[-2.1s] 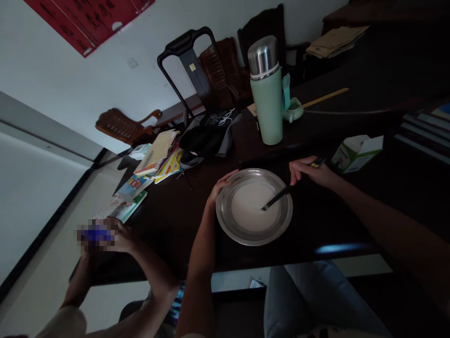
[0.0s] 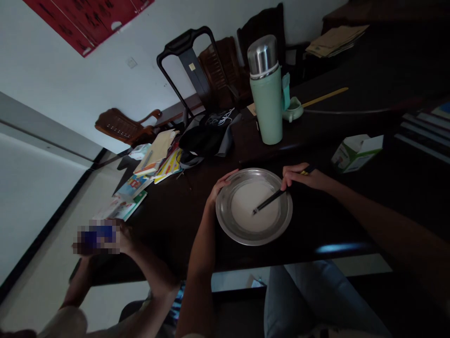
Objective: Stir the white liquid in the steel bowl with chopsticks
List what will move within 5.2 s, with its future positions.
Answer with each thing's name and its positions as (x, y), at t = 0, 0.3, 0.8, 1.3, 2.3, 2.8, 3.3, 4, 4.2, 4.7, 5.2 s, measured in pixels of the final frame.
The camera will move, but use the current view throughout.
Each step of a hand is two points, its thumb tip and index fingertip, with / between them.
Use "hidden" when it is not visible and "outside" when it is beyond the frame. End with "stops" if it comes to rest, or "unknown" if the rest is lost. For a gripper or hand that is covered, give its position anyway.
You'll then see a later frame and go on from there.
pair of black chopsticks: (283, 190) (291, 188) (291, 188) (289, 190) (286, 193) (283, 191) (283, 189) (292, 184) (283, 189) stops
right hand: (284, 174)/(292, 186) (290, 170)/(298, 184) (290, 169)/(298, 184) (288, 171)/(296, 185) (285, 175)/(294, 188) (283, 174)/(291, 186) (283, 174)/(291, 186) (291, 165)/(298, 180) (283, 174)/(291, 186) stops

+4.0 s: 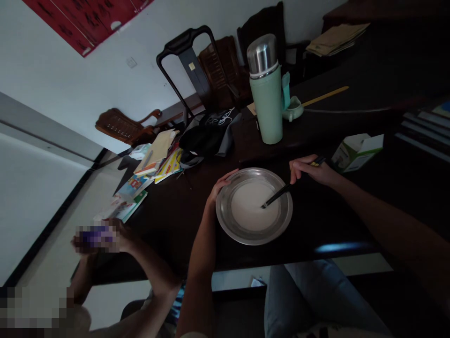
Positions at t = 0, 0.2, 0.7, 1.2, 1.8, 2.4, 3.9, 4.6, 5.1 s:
pair of black chopsticks: (292, 183) (283, 189) (283, 187) (282, 187) (289, 183) (292, 186) (281, 191) (287, 181) (289, 182)
right hand: (291, 164)/(298, 179) (283, 174)/(291, 185) (283, 173)/(290, 184) (283, 174)/(290, 185) (289, 164)/(296, 179) (290, 166)/(298, 182) (282, 176)/(289, 187) (287, 164)/(294, 178) (289, 164)/(295, 179)

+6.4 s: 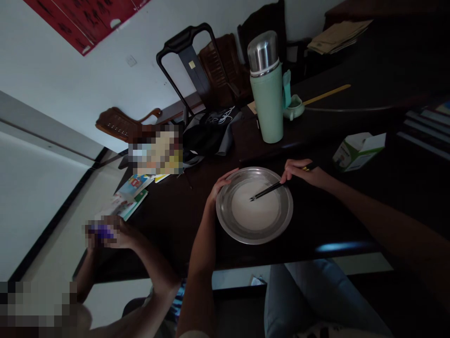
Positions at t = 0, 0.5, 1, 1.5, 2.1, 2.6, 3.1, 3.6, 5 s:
pair of black chopsticks: (283, 182) (284, 183) (286, 183) (287, 185) (282, 191) (281, 190) (280, 185) (282, 182) (288, 185)

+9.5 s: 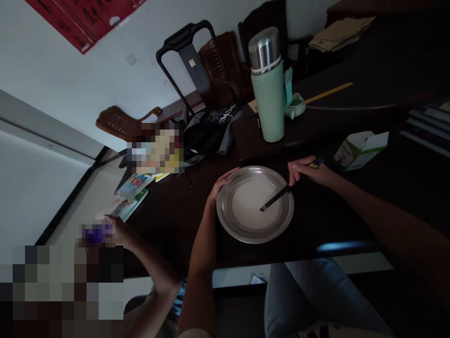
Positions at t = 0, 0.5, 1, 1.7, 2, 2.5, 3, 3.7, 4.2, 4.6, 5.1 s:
pair of black chopsticks: (291, 185) (292, 186) (288, 189) (287, 182) (281, 189) (282, 185) (284, 182) (290, 189) (283, 190) stops
right hand: (290, 166)/(297, 181) (290, 166)/(298, 181) (287, 170)/(296, 184) (288, 164)/(294, 178) (283, 175)/(290, 186) (284, 172)/(290, 183) stops

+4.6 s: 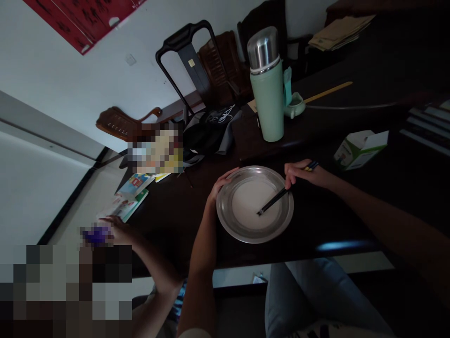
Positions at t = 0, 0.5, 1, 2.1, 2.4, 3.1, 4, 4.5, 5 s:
right hand: (286, 171)/(295, 184) (285, 172)/(292, 184) (283, 173)/(289, 183) (291, 162)/(297, 178) (284, 169)/(290, 180) (287, 169)/(295, 182) (287, 168)/(294, 182) (285, 171)/(292, 183) (284, 172)/(290, 183)

